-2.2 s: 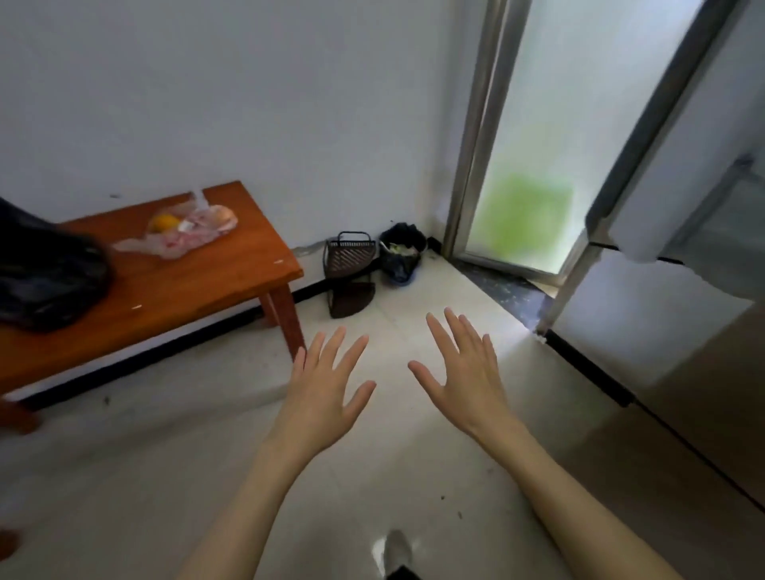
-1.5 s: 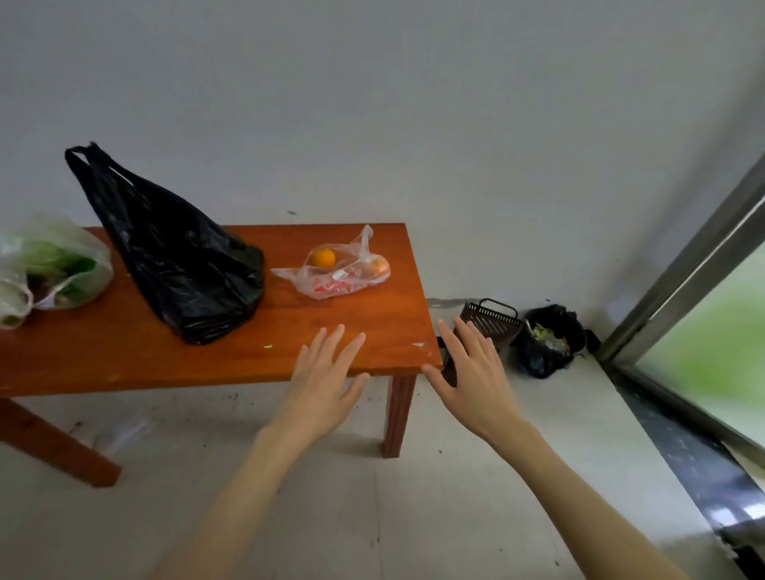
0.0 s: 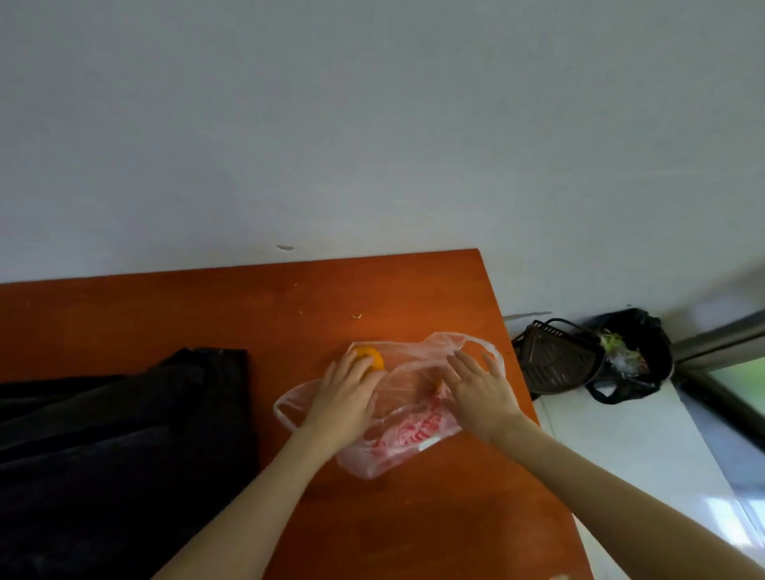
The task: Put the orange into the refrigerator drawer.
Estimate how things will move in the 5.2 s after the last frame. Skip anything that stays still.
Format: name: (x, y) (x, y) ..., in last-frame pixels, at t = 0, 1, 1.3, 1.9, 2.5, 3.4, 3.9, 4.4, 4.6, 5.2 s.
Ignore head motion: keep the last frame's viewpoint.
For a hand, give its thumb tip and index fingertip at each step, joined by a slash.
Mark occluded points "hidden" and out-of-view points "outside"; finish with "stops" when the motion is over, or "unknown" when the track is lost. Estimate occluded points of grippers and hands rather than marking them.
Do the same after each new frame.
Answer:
yellowish orange: (367, 360) (387, 379) (384, 381) (383, 371) (404, 409) hidden hidden hidden hidden hidden
deep-colored orange: (462, 397) (457, 397) (458, 409) (460, 385) (516, 430) hidden hidden hidden hidden hidden
clear plastic bag with red print: (400, 407) (417, 415) (420, 420) (416, 417) (416, 417) hidden hidden hidden hidden hidden
left hand: (375, 386)/(385, 362) (396, 394)/(395, 355) (397, 394)/(388, 357) (402, 382)/(384, 341) (422, 425)/(409, 370) unknown
right hand: (439, 391)/(435, 353) (439, 410)/(473, 377) (444, 426)/(468, 377) (436, 406)/(470, 360) (474, 454)/(550, 407) unknown

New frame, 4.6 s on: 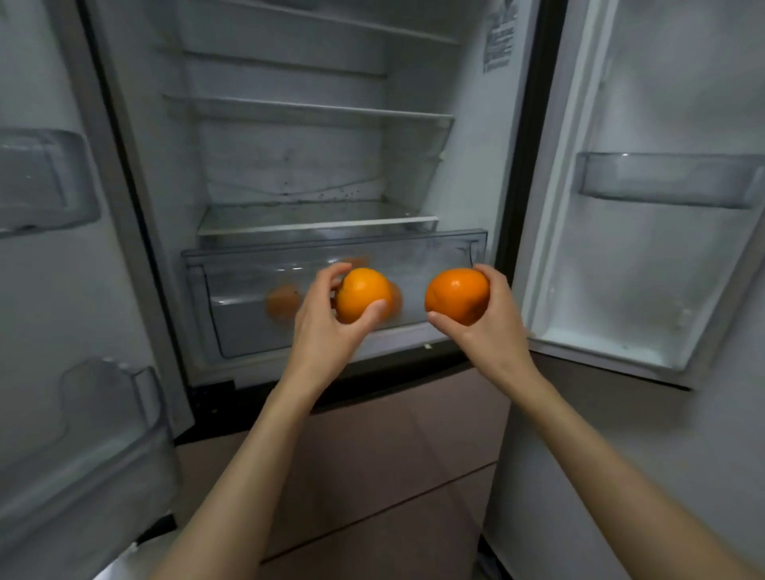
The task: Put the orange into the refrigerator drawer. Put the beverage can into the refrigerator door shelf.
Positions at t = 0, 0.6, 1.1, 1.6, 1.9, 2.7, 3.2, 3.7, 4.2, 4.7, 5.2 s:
yellowish orange: (365, 297) (348, 214) (345, 287) (345, 287) (345, 287) (345, 287) (345, 287) (345, 287) (345, 287) hidden hidden
deep-colored orange: (458, 297) (381, 223) (397, 260) (397, 260) (397, 260) (397, 260) (397, 260) (397, 260) (397, 260) hidden hidden
left hand: (383, 302)/(356, 262) (349, 223)/(333, 202) (344, 219)/(339, 233) (348, 252)/(351, 233) (342, 246)/(345, 230) (342, 249)/(329, 223) (344, 262)/(334, 228) (347, 340)/(331, 301) outside unknown
right hand: (427, 314)/(472, 259) (376, 225)/(383, 200) (381, 228)/(395, 247) (384, 253)/(386, 236) (378, 246)/(377, 229) (355, 250)/(357, 217) (357, 263)/(361, 231) (375, 338)/(376, 295) outside/(273, 551) unknown

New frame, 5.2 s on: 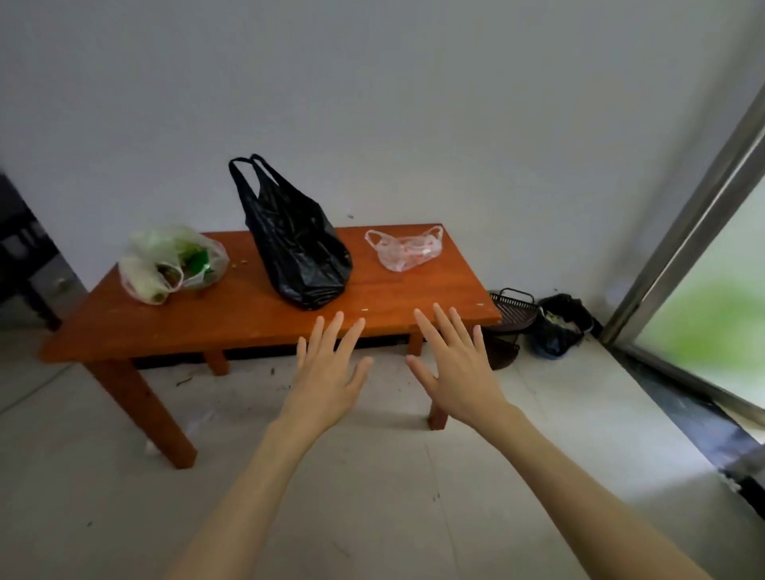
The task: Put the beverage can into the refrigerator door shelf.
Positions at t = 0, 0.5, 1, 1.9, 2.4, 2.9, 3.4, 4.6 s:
black plastic bag: (299, 245) (299, 245) (299, 245) (296, 239) (295, 237) (310, 255) (312, 268) (318, 263)
left hand: (369, 353)/(360, 312) (294, 258)/(287, 234) (288, 214)/(285, 189) (294, 244)/(285, 220) (307, 270)/(313, 266) (291, 300)/(291, 283) (289, 276)/(262, 283) (268, 258)/(257, 237)
right hand: (405, 353)/(416, 305) (326, 252)/(332, 223) (305, 200)/(311, 183) (337, 209)/(330, 206) (309, 237)/(316, 246) (344, 238)/(339, 237) (350, 241)/(337, 250) (367, 249)/(374, 233)

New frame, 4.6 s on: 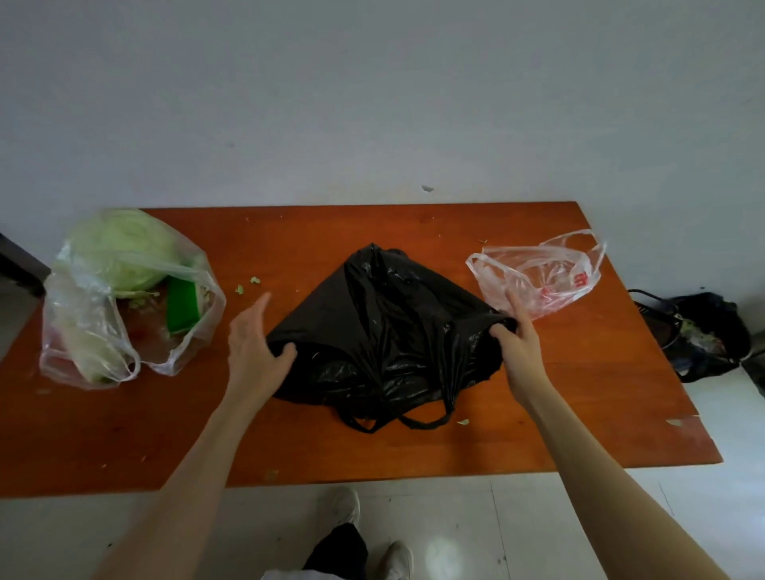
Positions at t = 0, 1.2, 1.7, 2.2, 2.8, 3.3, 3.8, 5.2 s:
black plastic bag: (385, 337) (366, 306) (363, 313) (370, 306) (362, 314) stops
red Coca-Cola can: hidden (357, 230) (357, 230) (357, 230) (357, 230) (355, 249) (349, 220) hidden
red Coca-Cola can: (388, 316) (388, 316) (388, 316) (388, 316) (388, 316) (383, 316) (400, 272) hidden
left hand: (290, 338)/(267, 292) (323, 217)/(324, 242) (357, 237)/(362, 241) (366, 205)/(366, 204) (361, 272)/(354, 262) (368, 281)/(354, 285) (351, 255)/(356, 265) unknown
right hand: (488, 327)/(502, 286) (460, 239)/(454, 278) (427, 259)/(430, 272) (442, 233)/(445, 237) (377, 319)/(382, 284) (378, 324)/(384, 287) (387, 276)/(410, 247) unknown

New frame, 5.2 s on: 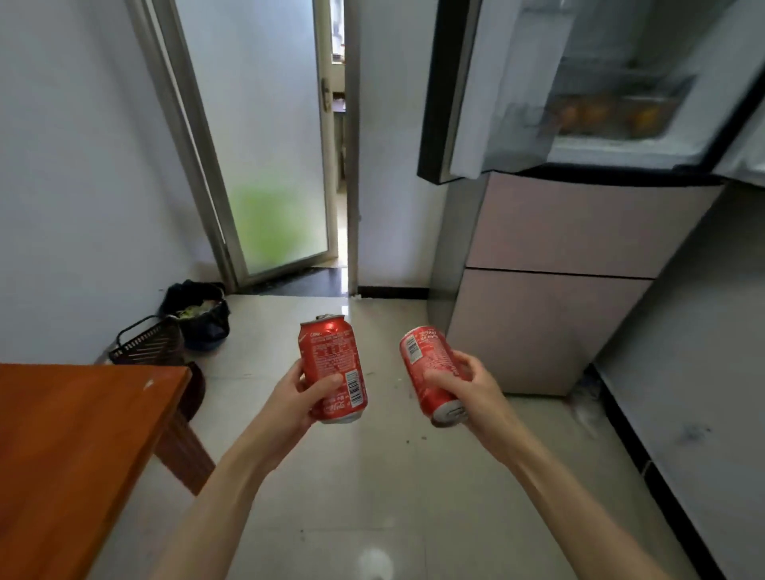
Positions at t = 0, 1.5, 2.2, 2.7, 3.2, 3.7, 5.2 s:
red Coca-Cola can: (332, 370) (543, 89) (537, 115) (532, 118) (567, 110) hidden hidden
red Coca-Cola can: (433, 375) (561, 92) (557, 114) (559, 114) (598, 98) hidden hidden
left hand: (344, 380)/(337, 355) (542, 111)/(514, 86) (543, 125)/(501, 105) (524, 119)/(504, 105) (542, 113)/(514, 85) (401, 319)/(364, 269) outside
right hand: (423, 373)/(439, 354) (553, 89)/(563, 57) (543, 119)/(537, 92) (546, 106)/(539, 88) (561, 116)/(548, 78) (436, 289)/(393, 237) outside

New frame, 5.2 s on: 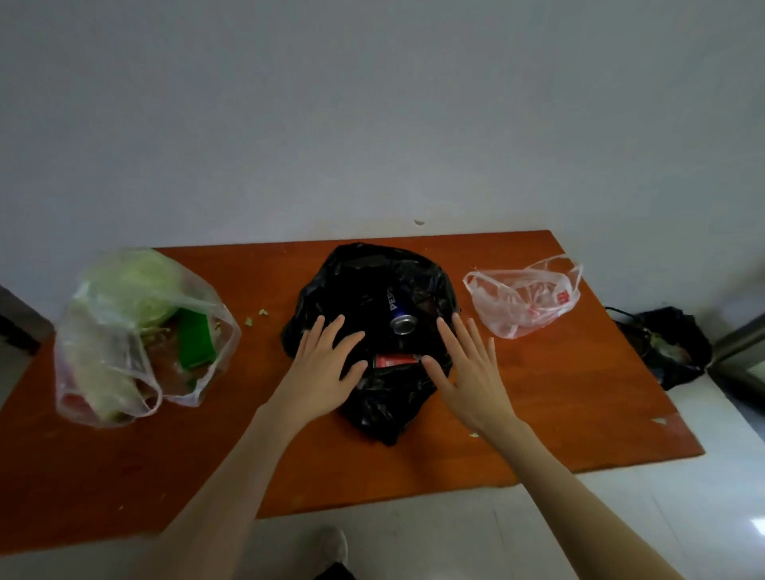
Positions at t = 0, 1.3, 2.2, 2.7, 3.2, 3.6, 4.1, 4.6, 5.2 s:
red Coca-Cola can: (396, 361) (374, 327) (342, 293) (335, 277) (379, 287) (552, 417) outside hidden hidden
blue Pepsi can: (399, 311) (399, 311) (384, 330) (381, 320) (460, 324) (672, 506) hidden hidden hidden
left hand: (364, 358)/(362, 326) (371, 337)/(366, 308) (346, 294)/(329, 286) (344, 273)/(333, 281) (377, 285)/(389, 283) (555, 423)/(565, 404) unknown
right hand: (426, 358)/(437, 314) (412, 301)/(409, 300) (392, 341)/(399, 303) (372, 329)/(394, 306) (447, 313)/(469, 302) (686, 494)/(693, 480) unknown

